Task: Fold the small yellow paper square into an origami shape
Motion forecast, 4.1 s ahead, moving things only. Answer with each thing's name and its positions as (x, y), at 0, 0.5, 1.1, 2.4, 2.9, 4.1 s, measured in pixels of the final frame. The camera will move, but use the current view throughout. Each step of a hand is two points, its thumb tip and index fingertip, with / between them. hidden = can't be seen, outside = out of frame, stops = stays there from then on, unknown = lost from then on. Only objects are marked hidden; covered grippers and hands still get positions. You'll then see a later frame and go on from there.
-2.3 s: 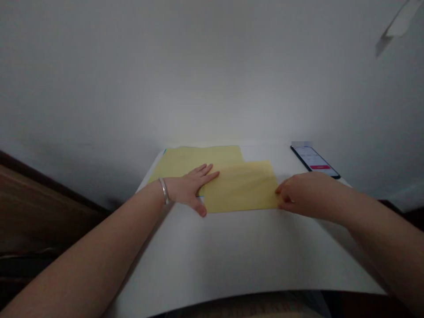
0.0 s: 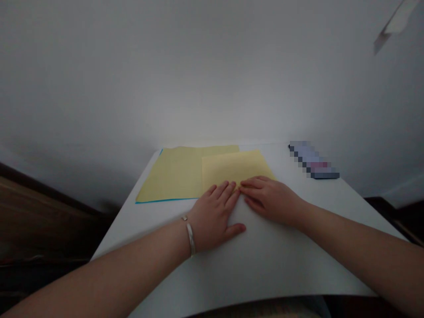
left hand: (247, 227)/(240, 191) (241, 229)/(229, 194) (232, 213)/(210, 199) (231, 205)/(223, 189) (219, 198)/(209, 204) (227, 194)/(227, 179)
right hand: (246, 198)/(238, 189) (254, 195)/(249, 194) (267, 191)/(274, 194) (256, 194)/(251, 188) (282, 187)/(280, 193) (262, 188)/(260, 180)

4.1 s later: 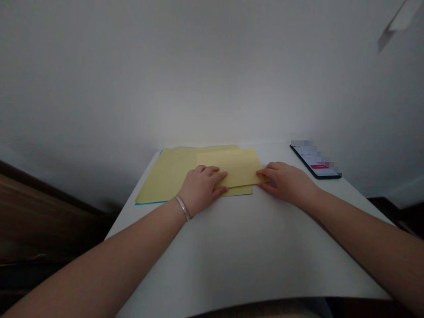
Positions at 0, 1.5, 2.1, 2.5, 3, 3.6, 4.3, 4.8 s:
folded yellow paper: (229, 169) (237, 175) (239, 177) (243, 181) (246, 184) (245, 181) stops
left hand: (226, 187)/(226, 174) (224, 191)/(237, 178) (226, 191)/(238, 189) (227, 191)/(235, 192) (230, 191)/(220, 201) (229, 195)/(225, 160) (226, 188)/(227, 166) (224, 183)/(217, 171)
right hand: (260, 182)/(258, 175) (255, 196)/(250, 196) (267, 202)/(249, 193) (263, 196)/(261, 195) (260, 193)/(255, 188) (258, 181)/(262, 186) (257, 176)/(260, 177) (258, 175)/(261, 179)

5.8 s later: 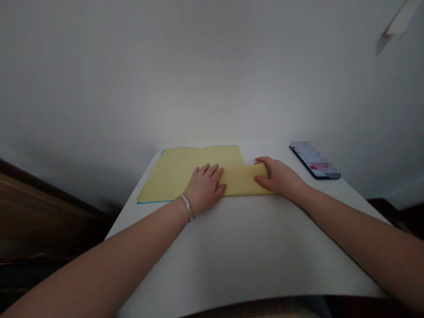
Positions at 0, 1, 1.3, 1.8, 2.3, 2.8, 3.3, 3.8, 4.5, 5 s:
folded yellow paper: (242, 180) (244, 183) (246, 189) (248, 190) (248, 187) (244, 185) (244, 185) (246, 187) (248, 173) (250, 172)
left hand: (224, 185)/(222, 170) (225, 173)/(226, 166) (225, 175)/(227, 170) (227, 174)/(229, 171) (226, 173)/(227, 168) (220, 170)/(223, 166) (219, 169)/(222, 164) (221, 169)/(223, 167) (229, 177)/(219, 174) (229, 181)/(224, 188)
right hand: (257, 177)/(255, 162) (260, 171)/(257, 164) (258, 173)/(260, 173) (256, 171)/(257, 170) (258, 170)/(256, 167) (257, 170)/(254, 165) (260, 168)/(256, 164) (258, 169)/(254, 166) (265, 159)/(263, 156) (267, 159)/(265, 156)

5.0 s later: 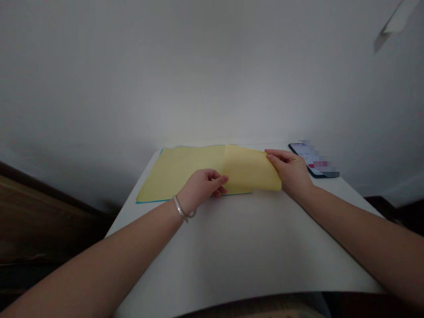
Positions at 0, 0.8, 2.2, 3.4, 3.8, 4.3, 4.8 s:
folded yellow paper: (249, 170) (245, 180) (239, 181) (240, 173) stops
left hand: (229, 179)/(224, 186) (222, 170)/(222, 159) (218, 175)/(220, 176) (228, 186)/(225, 169) (224, 191)/(224, 170) (224, 187)/(227, 171) (225, 191)/(228, 170)
right hand: (266, 156)/(264, 153) (259, 162)/(256, 159) (257, 171)/(247, 173) (245, 194)/(233, 189) (245, 196)/(230, 190) (241, 197)/(224, 188) (250, 194)/(237, 193)

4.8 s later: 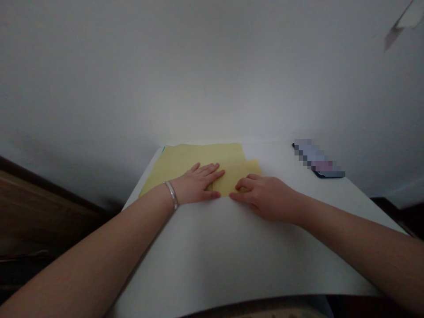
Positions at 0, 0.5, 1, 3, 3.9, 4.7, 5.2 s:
folded yellow paper: (237, 176) (237, 178) (237, 177) (233, 181) (233, 177) (230, 174) (229, 173)
left hand: (219, 195)/(224, 172) (218, 196)/(225, 173) (218, 195)/(225, 174) (215, 197)/(215, 170) (211, 177)/(211, 144) (221, 203)/(238, 189) (222, 201)/(235, 187)
right hand: (246, 200)/(232, 197) (267, 194)/(257, 200) (275, 187)/(274, 195) (260, 191)/(265, 194) (251, 187)/(248, 153) (258, 167)/(256, 166) (255, 182)/(240, 174)

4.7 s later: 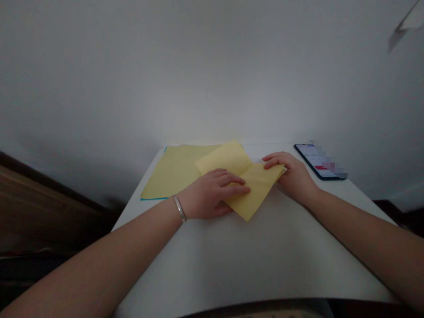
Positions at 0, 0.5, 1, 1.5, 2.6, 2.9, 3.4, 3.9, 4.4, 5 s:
left hand: (234, 206)/(251, 192) (234, 203)/(246, 190) (235, 200)/(239, 194) (236, 200)/(240, 197) (234, 203)/(235, 204) (233, 202)/(233, 203) (232, 202)/(230, 202) (232, 202)/(231, 202) (236, 201)/(236, 202) (236, 201)/(236, 202)
right hand: (269, 170)/(267, 170) (265, 185)/(251, 177) (264, 200)/(252, 197) (267, 205)/(252, 201) (275, 205)/(269, 203) (272, 203)/(272, 203) (266, 200)/(262, 202) (270, 200)/(273, 201) (262, 186)/(270, 187) (258, 180)/(264, 183)

